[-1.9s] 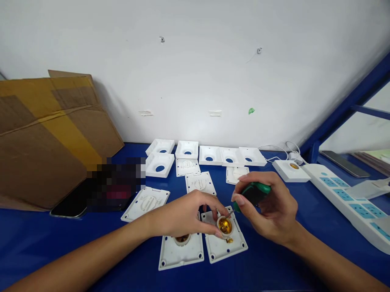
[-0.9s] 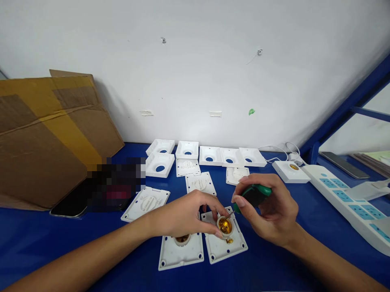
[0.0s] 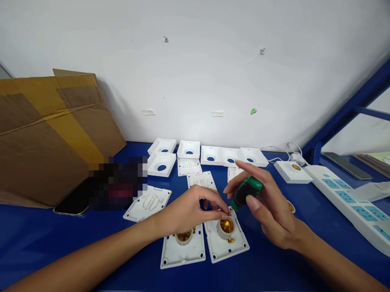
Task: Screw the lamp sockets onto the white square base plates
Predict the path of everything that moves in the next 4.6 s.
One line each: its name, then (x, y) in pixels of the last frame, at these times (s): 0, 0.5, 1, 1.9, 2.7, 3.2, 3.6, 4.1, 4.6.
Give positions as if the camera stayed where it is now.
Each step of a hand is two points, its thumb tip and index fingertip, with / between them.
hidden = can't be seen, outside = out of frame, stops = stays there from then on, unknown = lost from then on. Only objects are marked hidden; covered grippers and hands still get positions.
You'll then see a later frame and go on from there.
right hand: (242, 202)/(235, 164) (238, 203)/(231, 170) (240, 204)/(235, 172) (241, 206)/(236, 173) (238, 207)/(243, 180) (240, 205)/(236, 179) (240, 202)/(245, 178) (238, 205)/(250, 180) (236, 208)/(242, 182)

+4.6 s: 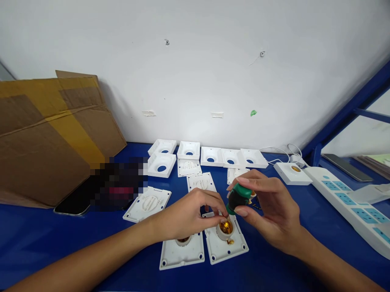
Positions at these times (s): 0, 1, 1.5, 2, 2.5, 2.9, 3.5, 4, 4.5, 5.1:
green and black screwdriver: (238, 199) (239, 198) (241, 195) (239, 197) (240, 196) (239, 199) (239, 200) (238, 197) (240, 190) (237, 193)
left hand: (228, 221)/(229, 227) (228, 220)/(230, 226) (227, 221)/(229, 226) (228, 221)/(231, 227) (227, 221)/(231, 228) (227, 222)/(231, 228) (226, 221)/(229, 231) (228, 224)/(232, 228) (227, 221)/(231, 228) (229, 249)/(229, 226)
right hand: (235, 210)/(241, 184) (238, 209)/(244, 184) (236, 203)/(242, 182) (237, 204)/(240, 182) (238, 202)/(242, 181) (239, 205)/(237, 184) (237, 211)/(241, 187) (241, 203)/(244, 181) (237, 190)/(243, 173) (235, 201)/(241, 176)

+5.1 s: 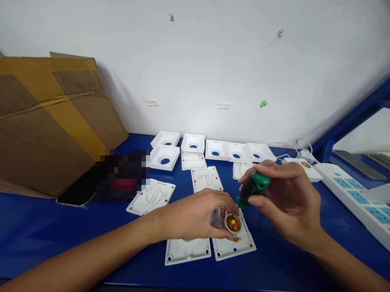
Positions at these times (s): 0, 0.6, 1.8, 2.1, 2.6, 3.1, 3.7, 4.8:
green and black screwdriver: (251, 189) (253, 187) (251, 192) (251, 196) (254, 197) (250, 193) (253, 188) (254, 192)
left hand: (237, 245)/(237, 222) (239, 247)/(233, 223) (239, 246)/(237, 223) (238, 244)/(234, 223) (241, 243)/(232, 226) (238, 243)/(234, 223) (242, 237)/(245, 224) (247, 246)/(243, 229)
right hand: (247, 197)/(258, 170) (246, 198)/(264, 172) (246, 209)/(259, 177) (242, 212)/(257, 179) (252, 221)/(255, 186) (252, 207)/(258, 177) (251, 202)/(266, 175) (250, 203)/(265, 175)

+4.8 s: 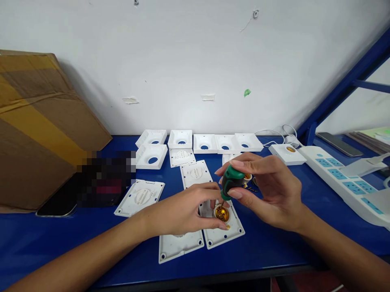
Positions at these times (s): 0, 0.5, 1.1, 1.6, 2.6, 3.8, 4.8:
green and black screwdriver: (231, 182) (230, 182) (236, 183) (238, 183) (243, 179) (239, 184) (239, 186)
right hand: (232, 193)/(236, 165) (233, 194)/(232, 167) (231, 200)/(243, 172) (234, 194)/(244, 174) (242, 183)/(258, 164) (233, 192)/(244, 171) (232, 193)/(244, 173)

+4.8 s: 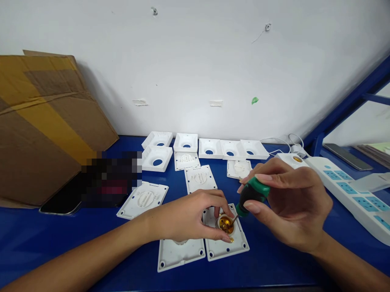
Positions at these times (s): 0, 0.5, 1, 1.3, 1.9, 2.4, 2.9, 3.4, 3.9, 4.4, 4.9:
green and black screwdriver: (251, 196) (249, 196) (248, 199) (247, 191) (248, 192) (246, 189) (250, 196) (251, 202) (254, 200) (252, 196) (244, 198)
right hand: (242, 202)/(260, 183) (243, 202)/(257, 186) (242, 205)/(253, 189) (240, 195)/(254, 179) (241, 196)/(256, 177) (239, 195)/(252, 177) (243, 207)/(255, 187) (251, 213)/(259, 196) (242, 207)/(260, 193) (242, 197)/(254, 181) (249, 205)/(243, 184)

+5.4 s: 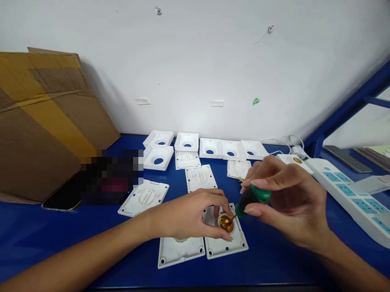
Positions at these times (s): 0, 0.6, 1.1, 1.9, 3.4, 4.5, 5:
green and black screwdriver: (250, 199) (251, 202) (242, 196) (248, 201) (246, 208) (252, 206) (252, 210)
right hand: (244, 212)/(255, 191) (239, 215)/(237, 187) (252, 207)/(230, 187) (255, 210)/(253, 193) (251, 220)/(255, 216) (247, 210)/(262, 210) (247, 222)/(261, 220)

